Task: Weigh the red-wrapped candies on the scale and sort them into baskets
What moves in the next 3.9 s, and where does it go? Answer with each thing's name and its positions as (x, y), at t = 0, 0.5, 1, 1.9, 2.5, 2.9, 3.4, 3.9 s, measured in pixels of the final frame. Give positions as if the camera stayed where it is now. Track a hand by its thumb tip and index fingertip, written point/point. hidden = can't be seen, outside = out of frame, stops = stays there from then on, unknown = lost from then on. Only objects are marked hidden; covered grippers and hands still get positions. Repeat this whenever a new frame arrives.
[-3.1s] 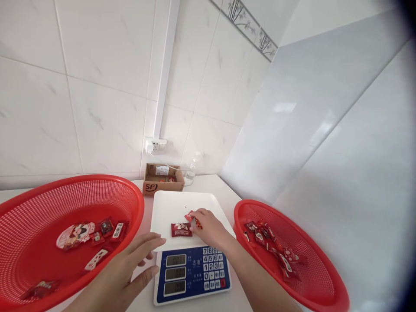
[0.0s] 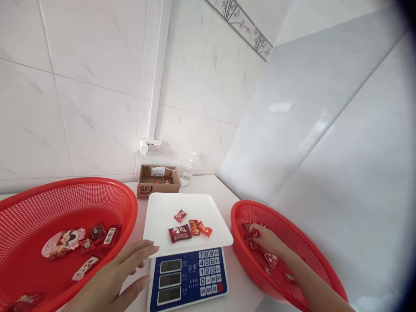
red candy with white label: hidden hidden hidden hidden hidden hidden (201, 208) (198, 221)
dark red candy packet: (251, 230) (265, 218) (197, 213) (185, 221) (191, 222) stops
right hand: (251, 240)/(250, 239) (260, 217)/(262, 215) (198, 214)/(197, 210) (192, 215)/(190, 215) (196, 215)/(195, 207) (195, 219)/(199, 219) (197, 208)/(198, 209) (201, 204)/(203, 204)

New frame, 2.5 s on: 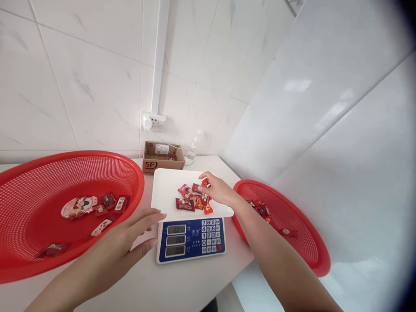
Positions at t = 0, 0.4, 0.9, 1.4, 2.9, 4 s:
red candy with white label: hidden hidden (205, 180) (202, 191) (196, 190) (196, 190)
right hand: (200, 187)/(198, 180) (198, 190)/(202, 191) (201, 181)/(201, 181) (205, 177)/(206, 178) (209, 192)/(198, 189) (232, 216)/(228, 218)

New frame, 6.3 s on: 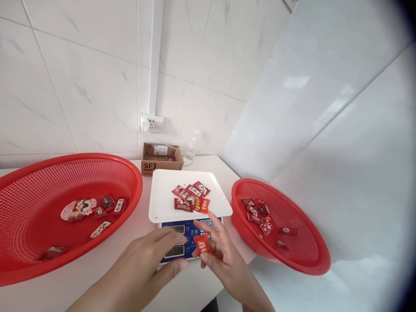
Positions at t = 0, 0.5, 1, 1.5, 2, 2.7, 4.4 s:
orange-red candy: (202, 245) (187, 244) (180, 249) (200, 220) (214, 209) (196, 213) (196, 213)
left hand: (181, 255)/(183, 244) (181, 239)/(171, 257) (183, 241)/(174, 263) (158, 218)/(148, 238) (126, 207)/(122, 225) (131, 212)/(128, 231) unknown
right hand: (203, 249)/(207, 212) (185, 249)/(180, 246) (181, 252)/(183, 268) (205, 223)/(204, 237) (218, 212)/(216, 215) (207, 218)/(199, 210) (216, 211)/(216, 219)

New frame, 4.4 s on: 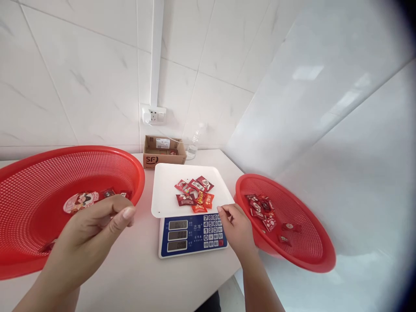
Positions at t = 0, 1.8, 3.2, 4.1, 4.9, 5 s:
dark red candy packet: (205, 183) (252, 200) (250, 201) (147, 219) (125, 215) (125, 215)
right hand: (220, 207)/(220, 215) (246, 198)/(246, 195) (243, 200)/(242, 197) (172, 222)/(166, 213) (190, 199)/(188, 184) (191, 199)/(188, 186)

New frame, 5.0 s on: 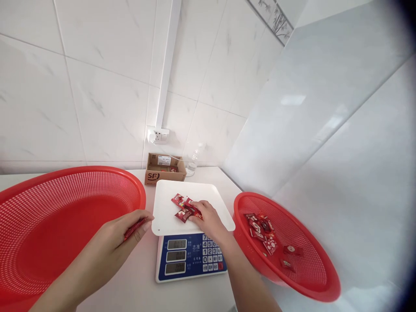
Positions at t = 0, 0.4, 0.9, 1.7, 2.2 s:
orange-red candy: hidden hidden (204, 213) (85, 251) (85, 251)
red candy with white label: (193, 207) (199, 203) (203, 200) (58, 204) (58, 204)
dark red candy packet: (135, 228) (135, 229) (136, 233) (142, 262) (146, 259)
left hand: (150, 223)/(150, 228) (151, 224)/(152, 227) (148, 230)/(151, 230) (148, 257)/(149, 274) (152, 255)/(157, 265)
right hand: (191, 216)/(188, 203) (197, 205)/(194, 203) (203, 201)/(199, 202) (104, 214)/(114, 187) (168, 219)/(167, 204)

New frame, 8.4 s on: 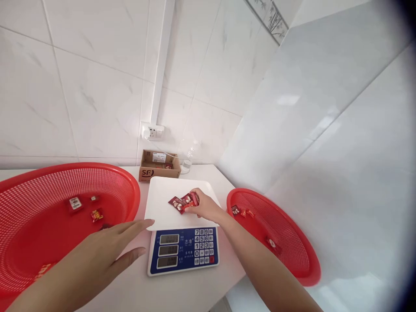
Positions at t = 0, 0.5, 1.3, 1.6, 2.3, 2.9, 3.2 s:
bunch of red and orange candies: (190, 201) (192, 205) (191, 204) (189, 205) (182, 207) (186, 208) (186, 208)
small orange-red candy: hidden hidden hidden hidden hidden (224, 215) (229, 223)
right hand: (186, 210)/(189, 196) (195, 205)/(192, 192) (192, 200)/(191, 186) (187, 201)/(187, 187) (172, 212)/(170, 200) (220, 215)/(227, 199) (227, 221)/(229, 209)

